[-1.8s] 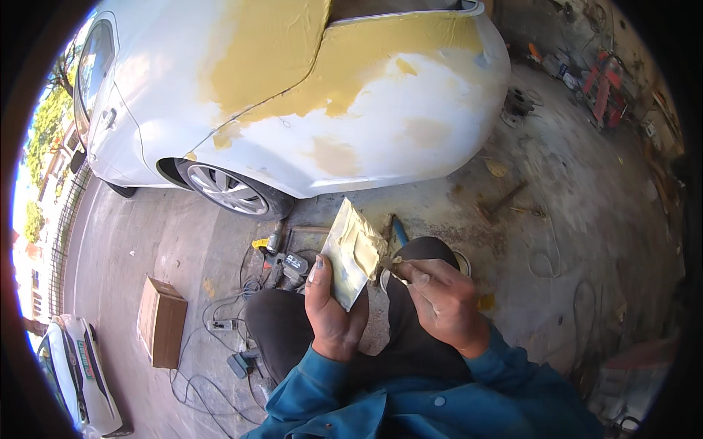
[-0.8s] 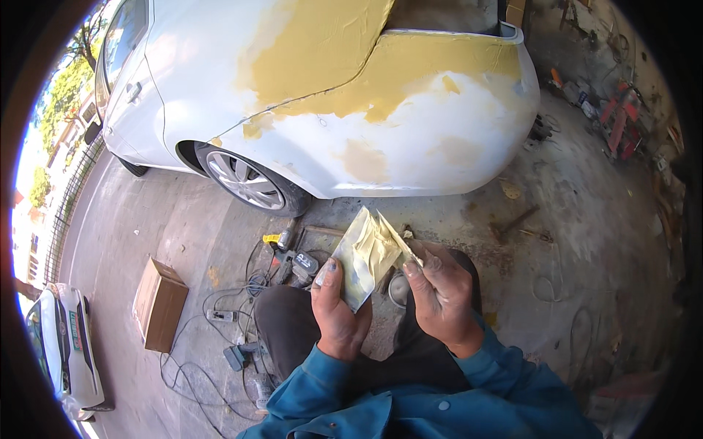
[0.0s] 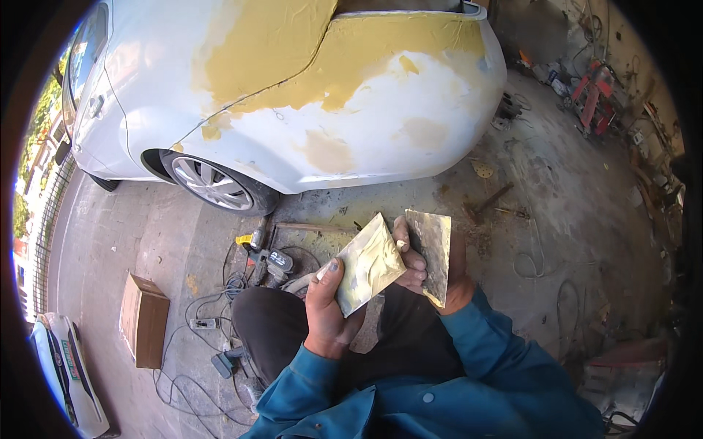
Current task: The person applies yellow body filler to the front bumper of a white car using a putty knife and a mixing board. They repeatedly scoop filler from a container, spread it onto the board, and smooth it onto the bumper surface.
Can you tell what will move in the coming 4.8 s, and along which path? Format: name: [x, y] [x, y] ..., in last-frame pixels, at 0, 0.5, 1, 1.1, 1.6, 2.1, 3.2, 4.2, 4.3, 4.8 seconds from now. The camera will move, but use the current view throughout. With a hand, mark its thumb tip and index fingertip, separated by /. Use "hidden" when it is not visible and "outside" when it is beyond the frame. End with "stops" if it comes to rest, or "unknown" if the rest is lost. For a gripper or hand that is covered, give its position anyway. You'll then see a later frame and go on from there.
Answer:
metal mixing board with yellow filler: [366, 266] [368, 268] [341, 261] [340, 263] [315, 254] [324, 253] [321, 264] [288, 251] stops
flat metal putty scraper: [429, 255] [424, 257] [396, 241] [393, 226] [357, 253] [359, 254] [434, 217] [456, 317] [456, 318] [449, 318]
left hand: [333, 262]/[356, 244] [335, 265]/[359, 248] [304, 261]/[331, 239] [304, 260]/[329, 238] [286, 257]/[303, 237] [292, 263]/[309, 238] [297, 268]/[317, 248] [274, 245]/[287, 235] stops
right hand: [429, 218]/[403, 244] [421, 221]/[400, 243] [412, 214]/[396, 210] [405, 220]/[396, 212] [384, 266]/[375, 251] [369, 265]/[364, 249] [458, 226]/[447, 219] [460, 315]/[461, 315] [458, 316]/[459, 316] [454, 314]/[453, 316]

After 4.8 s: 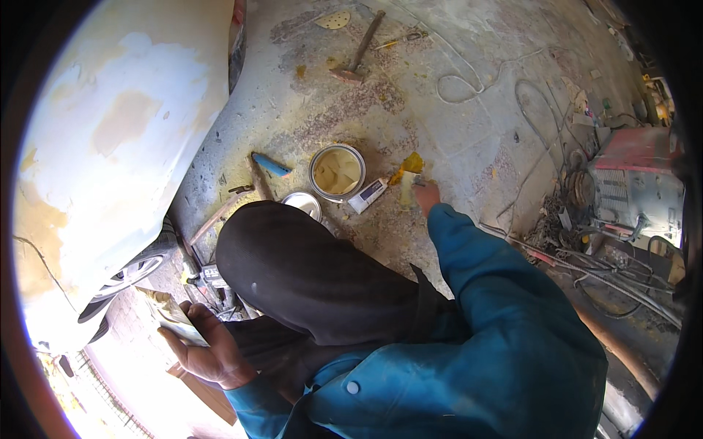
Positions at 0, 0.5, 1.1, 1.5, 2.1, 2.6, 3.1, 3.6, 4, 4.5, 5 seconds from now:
metal mixing board with yellow filler: [174, 317] [183, 303] [192, 307] [181, 316] [199, 300] [198, 304] [198, 301] [200, 313] [199, 303] [196, 307] [203, 305]
flat metal putty scraper: [410, 190] [388, 156] [171, 299] [166, 272] [185, 307] [194, 255] [174, 260] [181, 277] [179, 267] [174, 273] [182, 269]
round metal can lid: [301, 206] [301, 206] [301, 206] [301, 206] [301, 206] [301, 206] [301, 206] [308, 207] [313, 145] [342, 165] [338, 163]
left hand: [158, 328]/[164, 304] [167, 323]/[170, 299] [173, 330]/[173, 294] [172, 338]/[166, 308] [188, 323]/[186, 296] [187, 325]/[183, 297] [185, 325]/[183, 293] [187, 331]/[186, 304] [186, 322]/[185, 296] [185, 325]/[184, 302] [188, 322]/[187, 296]
right hand: [411, 184]/[413, 185] [395, 152]/[388, 148] [205, 294]/[165, 317] [179, 275]/[173, 271] [199, 306]/[175, 305] [198, 251]/[196, 246] [232, 122]/[225, 110] [311, 200]/[310, 185] [329, 156]/[328, 149] [347, 197]/[339, 172] [347, 191]/[339, 168]

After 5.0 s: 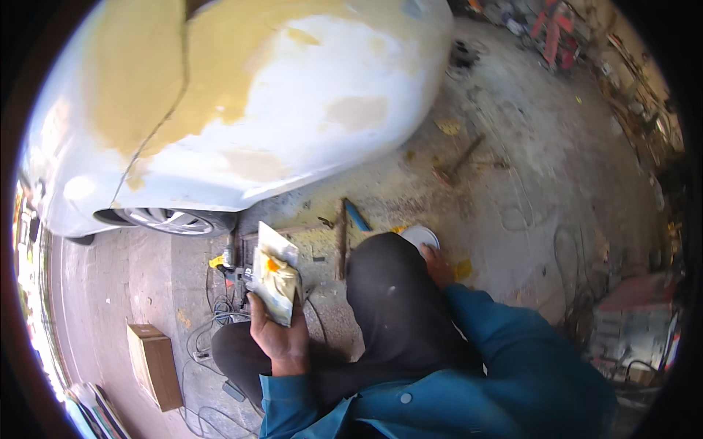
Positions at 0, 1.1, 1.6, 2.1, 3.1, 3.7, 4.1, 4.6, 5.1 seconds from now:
metal mixing board with yellow filler: [275, 285] [304, 272] [273, 275] [255, 276] [276, 279] [240, 279] [264, 283] [282, 276] [256, 277]
flat metal putty scraper: [277, 244] [330, 218] [290, 263] [281, 299] [291, 268] [276, 302] [283, 287] [290, 255] [284, 291]
left hand: [248, 291]/[262, 269] [270, 285]/[288, 261] [249, 292]/[261, 273] [234, 298]/[249, 278] [243, 294]/[257, 269] [222, 302]/[236, 281] [255, 300]/[259, 279] [251, 288]/[265, 271] [229, 297]/[244, 280]
right hand: [416, 265]/[418, 245] [348, 211]/[331, 198] [314, 270]/[286, 257] [311, 296]/[285, 291] [300, 280]/[276, 260] [303, 303]/[277, 300] [300, 294]/[273, 281] [299, 274]/[284, 251] [301, 304]/[272, 299]

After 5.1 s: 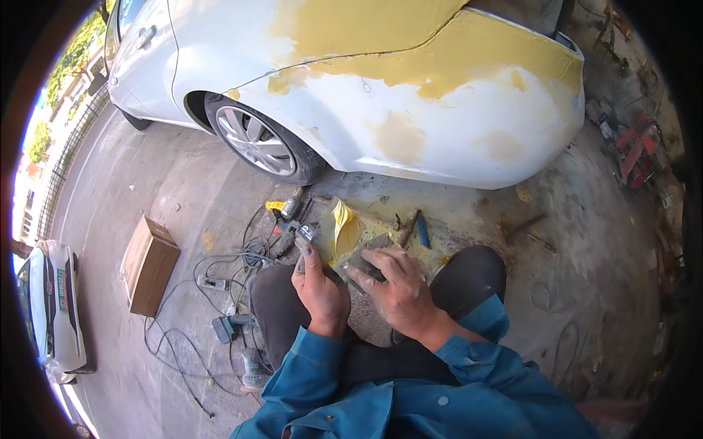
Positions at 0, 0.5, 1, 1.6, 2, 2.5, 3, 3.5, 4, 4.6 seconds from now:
metal mixing board with yellow filler: [344, 238] [347, 237] [353, 246] [349, 237] [340, 237] [351, 243] [352, 241] [350, 239] [353, 241] [365, 241]
flat metal putty scraper: [369, 261] [363, 268] [389, 242] [390, 236] [372, 262] [398, 243] [393, 235] [413, 217] [394, 227] [403, 225]
left hand: [307, 246]/[327, 236] [326, 253]/[335, 237] [321, 244]/[339, 232] [320, 247]/[337, 236] [317, 246]/[333, 234] [313, 244]/[336, 230] [323, 250]/[338, 238] [315, 244]/[335, 232] [316, 243]/[335, 229] [339, 255]/[350, 240]
right hand: [377, 279]/[357, 264] [379, 277]/[363, 256] [394, 256]/[387, 228] [394, 258]/[385, 236] [390, 268]/[379, 248] [401, 257]/[396, 231] [398, 255]/[388, 229] [412, 239]/[405, 217] [398, 251]/[382, 228] [413, 228]/[404, 217]

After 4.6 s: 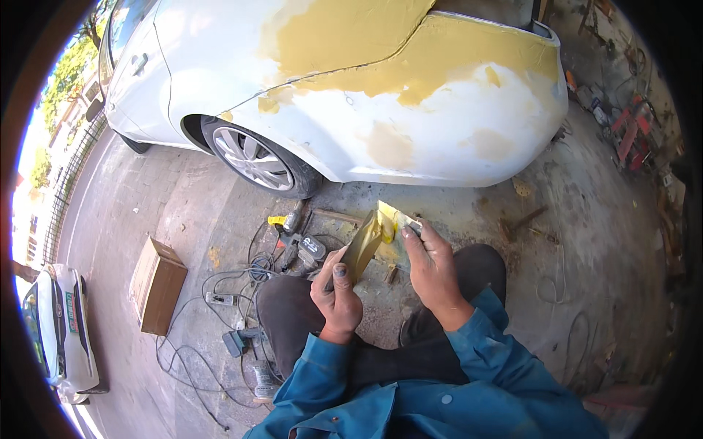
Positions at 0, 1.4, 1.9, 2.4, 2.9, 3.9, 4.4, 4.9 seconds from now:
metal mixing board with yellow filler: [360, 248] [342, 244] [338, 242] [361, 249] [352, 254] [368, 262] [359, 257] [339, 244]
flat metal putty scraper: [395, 229] [397, 224] [375, 245] [399, 239] [418, 211] [406, 212] [403, 256] [381, 197]
left hand: [335, 263]/[346, 248] [309, 252]/[328, 237] [308, 245]/[330, 227] [320, 254]/[339, 241] [316, 256]/[336, 238] [330, 259]/[358, 242] [324, 258]/[348, 240] [301, 252]/[326, 226]
right hand: [405, 232]/[396, 222] [400, 240]/[391, 217] [398, 255]/[392, 237] [406, 258]/[398, 231] [454, 207]/[433, 189] [448, 200]/[415, 184] [413, 283]/[407, 250] [399, 206]/[382, 206]

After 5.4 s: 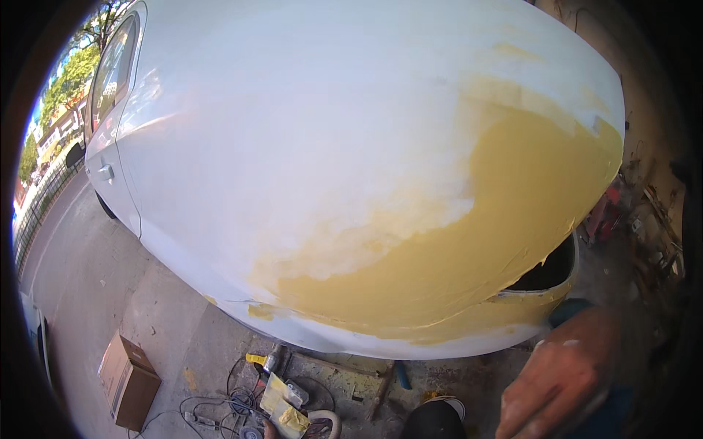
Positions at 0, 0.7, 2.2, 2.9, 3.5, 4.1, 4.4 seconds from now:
metal mixing board with yellow filler: [289, 419] outside [272, 438] [264, 402] [261, 382] [278, 381] [283, 378]
flat metal putty scraper: [274, 391] [298, 424] [284, 411] [252, 365] [247, 353] [275, 360] [278, 355]
black smartphone: hidden hidden [612, 55] [335, 419] [296, 416] [314, 429] [314, 425]
left hand: [261, 423]/[273, 407] outside [242, 428]/[268, 422] [240, 408]/[254, 391] [239, 392]/[254, 374] [261, 392]/[280, 376] [263, 389]/[284, 373]
right hand: outside [445, 9]/[443, 2] [610, 67]/[621, 63] outside/[335, 417] outside/[308, 411] outside/[314, 415] outside/[314, 413]

